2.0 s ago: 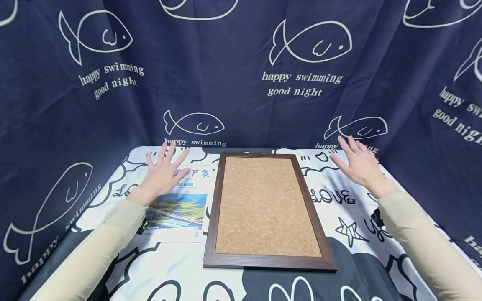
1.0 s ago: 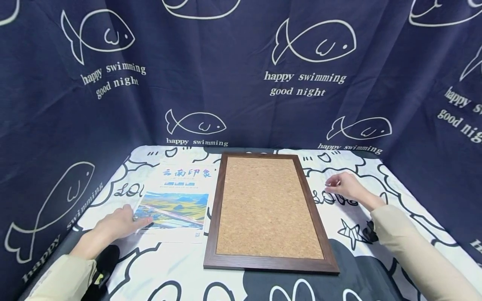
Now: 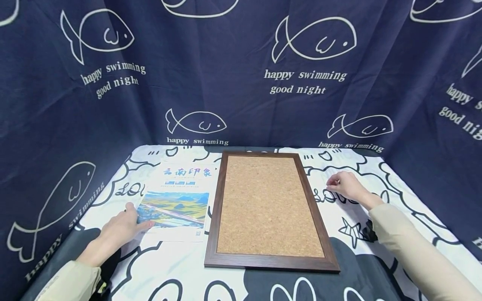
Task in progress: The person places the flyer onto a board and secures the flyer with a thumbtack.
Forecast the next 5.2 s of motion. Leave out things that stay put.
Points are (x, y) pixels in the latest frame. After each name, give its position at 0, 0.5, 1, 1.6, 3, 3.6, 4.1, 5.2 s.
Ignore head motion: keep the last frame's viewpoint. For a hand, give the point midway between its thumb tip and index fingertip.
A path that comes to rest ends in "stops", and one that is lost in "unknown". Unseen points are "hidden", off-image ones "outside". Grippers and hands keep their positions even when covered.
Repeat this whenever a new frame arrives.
white flyer with landscape picture: (176, 196) (176, 196) (176, 195) (176, 185) (218, 168) (245, 180) (259, 193) (266, 196)
left hand: (144, 215) (143, 218) (140, 210) (140, 196) (185, 184) (216, 193) (234, 203) (243, 209)

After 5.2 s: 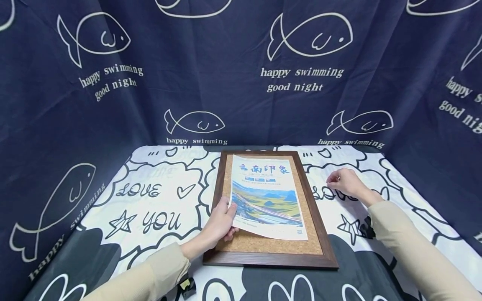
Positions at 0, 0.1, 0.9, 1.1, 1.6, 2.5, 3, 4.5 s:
small thumbtack: (327, 181) (327, 182) (325, 176) (321, 170) (289, 159) (260, 158) stops
right hand: (334, 185) (333, 185) (331, 179) (327, 174) (296, 162) (266, 160) stops

